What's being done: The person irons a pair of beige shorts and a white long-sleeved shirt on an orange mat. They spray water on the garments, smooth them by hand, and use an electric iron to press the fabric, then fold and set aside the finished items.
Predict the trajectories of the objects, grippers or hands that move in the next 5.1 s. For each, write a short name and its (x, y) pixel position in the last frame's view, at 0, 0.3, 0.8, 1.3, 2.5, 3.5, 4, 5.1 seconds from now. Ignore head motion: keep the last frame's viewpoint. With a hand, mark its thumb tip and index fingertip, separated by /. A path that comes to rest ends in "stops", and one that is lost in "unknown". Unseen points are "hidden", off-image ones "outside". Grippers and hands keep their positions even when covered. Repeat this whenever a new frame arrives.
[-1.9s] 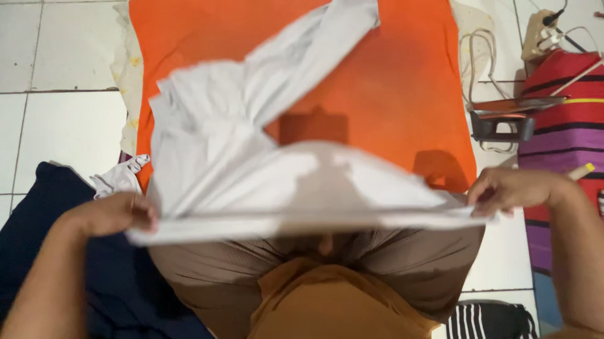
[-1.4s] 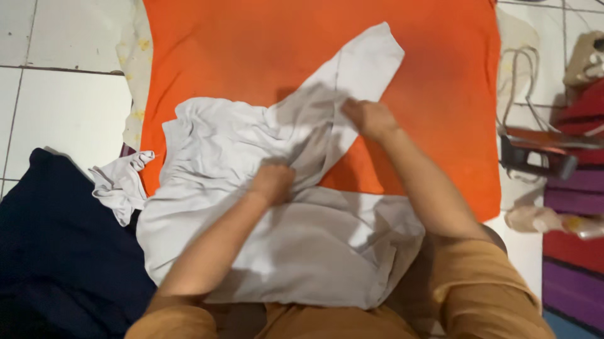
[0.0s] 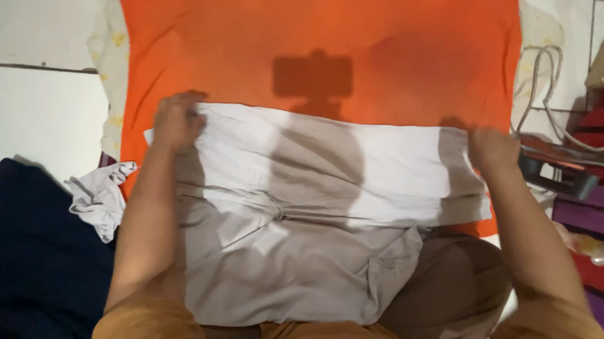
light grey shorts: (297, 202) (296, 207) (263, 150) (279, 123) (272, 128) (280, 138) (283, 128) (271, 143)
electric iron: (562, 168) (562, 168) (562, 168) (562, 168) (562, 168) (562, 168) (562, 168) (353, 109)
left hand: (204, 120)/(202, 99) (183, 133)/(173, 115) (100, 52)/(103, 41) (205, 96)/(204, 81) (180, 143)/(140, 135) (249, 173)/(256, 161) (312, 154)/(317, 149) (249, 168)/(255, 166)
right hand: (473, 140)/(477, 144) (463, 142)/(464, 121) (537, 84)/(536, 75) (494, 105)/(500, 108) (464, 152)/(472, 152) (468, 157)/(470, 156) (473, 157)/(477, 154) (328, 115)/(346, 99)

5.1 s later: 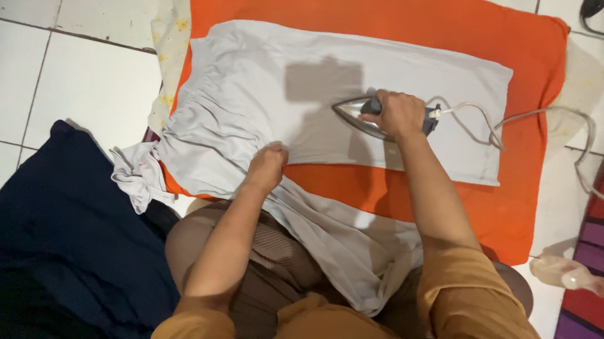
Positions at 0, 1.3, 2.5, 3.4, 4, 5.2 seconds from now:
light grey shorts: (302, 141) (289, 139) (317, 138) (280, 131) (294, 133) (312, 140)
electric iron: (385, 117) (345, 137) (262, 108) (264, 61) (320, 80) (360, 70)
left hand: (275, 164)/(281, 163) (217, 97)/(202, 92) (213, 113)/(216, 84) (208, 111)/(195, 79) (265, 143)/(268, 142) (301, 92)/(293, 64)
right hand: (357, 122)/(376, 110) (325, 144)/(343, 134) (247, 118)/(261, 105) (247, 72)/(261, 59) (303, 90)/(320, 74) (341, 71)/(356, 62)

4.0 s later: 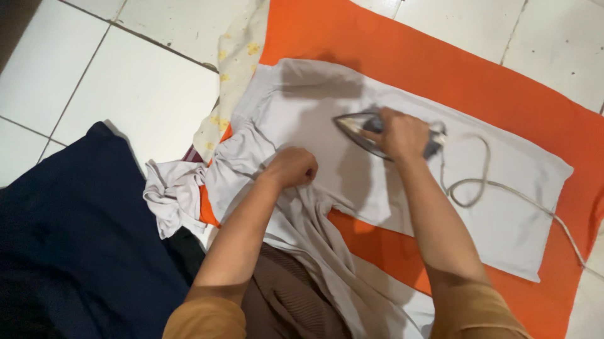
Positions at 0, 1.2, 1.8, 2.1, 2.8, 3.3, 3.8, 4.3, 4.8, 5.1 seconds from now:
light grey shorts: (344, 179) (365, 194) (362, 196) (360, 197) (364, 191) (379, 201) (366, 177) (365, 181) (365, 176) (366, 175)
electric iron: (389, 135) (426, 133) (415, 115) (455, 139) (487, 154) (448, 237) (535, 230) (537, 161) (470, 127) (506, 145)
left hand: (306, 179)/(309, 178) (357, 135)/(356, 105) (354, 135)/(349, 103) (351, 134)/(345, 103) (350, 132)/(346, 101) (386, 148)/(386, 116) (418, 174)/(423, 146) (419, 177)/(425, 149) stops
right hand: (361, 134)/(382, 122) (404, 124)/(424, 119) (389, 107)/(407, 97) (428, 132)/(442, 126) (462, 141)/(487, 137) (426, 222)/(444, 222) (511, 218)/(534, 211) (514, 153)/(535, 145) (451, 119)/(464, 112) (484, 134)/(494, 128)

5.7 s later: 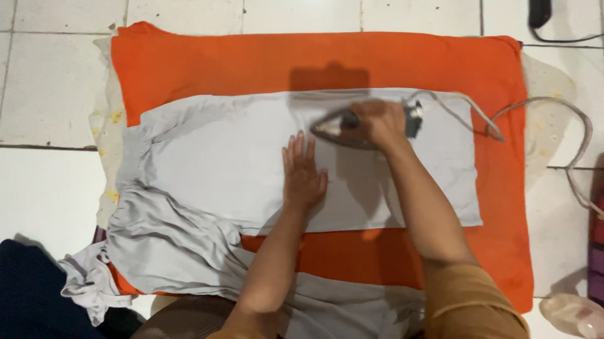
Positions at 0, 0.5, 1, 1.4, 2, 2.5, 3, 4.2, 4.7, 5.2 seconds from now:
light grey shorts: (264, 193) (257, 191) (252, 190) (256, 188) (256, 191) (264, 187) (261, 187) (280, 183) (273, 182) (282, 179)
electric iron: (366, 125) (347, 115) (309, 100) (338, 101) (404, 109) (404, 216) (450, 115) (387, 200) (433, 130) (516, 210)
left hand: (326, 170)/(310, 138) (322, 168)/(317, 163) (314, 169)/(312, 163) (319, 166)/(316, 160) (318, 166)/(314, 163) (320, 164)/(316, 160) (319, 167)/(316, 164) (279, 157)/(262, 131) (345, 175)/(335, 147) (380, 217)/(375, 182)
right hand: (346, 134)/(357, 116) (321, 121)/(340, 108) (287, 103)/(294, 90) (315, 107)/(323, 96) (378, 110)/(388, 89) (377, 224)/(395, 213) (423, 106)/(446, 98) (360, 195)/(382, 186) (412, 111)/(436, 113) (506, 205)/(535, 197)

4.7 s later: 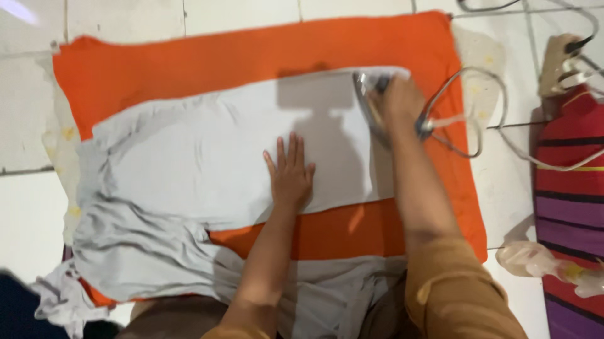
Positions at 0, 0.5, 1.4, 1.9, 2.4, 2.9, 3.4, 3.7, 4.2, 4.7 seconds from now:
light grey shorts: (241, 184) (250, 179) (242, 188) (241, 190) (279, 195) (272, 164) (275, 141) (267, 142) (237, 116) (286, 181)
electric iron: (389, 109) (482, 178) (540, 173) stops
left hand: (311, 166)/(297, 140) (353, 202)/(343, 168) (161, 290)/(163, 276) (151, 269)/(155, 264) (109, 259)/(94, 245) (16, 164)/(21, 156) (114, 129)/(112, 117) (83, 148)/(73, 138) outside (61, 254)/(61, 241)
right hand: (366, 93)/(390, 92) (469, 172)/(494, 160) (342, 288)/(346, 284) (358, 336)/(357, 327) (450, 250)/(460, 239) (464, 98)/(465, 86) (414, 68)/(415, 54) (439, 62)/(444, 65) (564, 61)/(573, 33) (507, 178)/(500, 166)

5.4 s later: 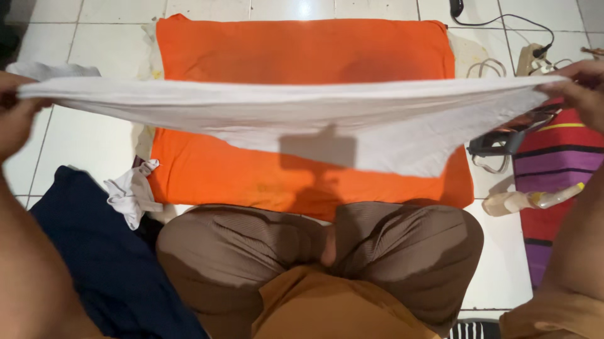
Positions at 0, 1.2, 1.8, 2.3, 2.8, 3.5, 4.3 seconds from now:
light grey shorts: (302, 111) (295, 125) (296, 137) (295, 142) (296, 145) (295, 142) (286, 153)
left hand: (56, 96)/(52, 95) (150, 173)/(159, 164) (230, 187)/(239, 179) (156, 149)/(132, 147) (173, 152)/(160, 153) (154, 148)/(139, 136) (261, 100)/(262, 98)
right hand: (546, 84)/(547, 86) (431, 170)/(428, 164) (431, 180)/(428, 172) (390, 158)/(388, 149) (349, 154)/(346, 146) stops

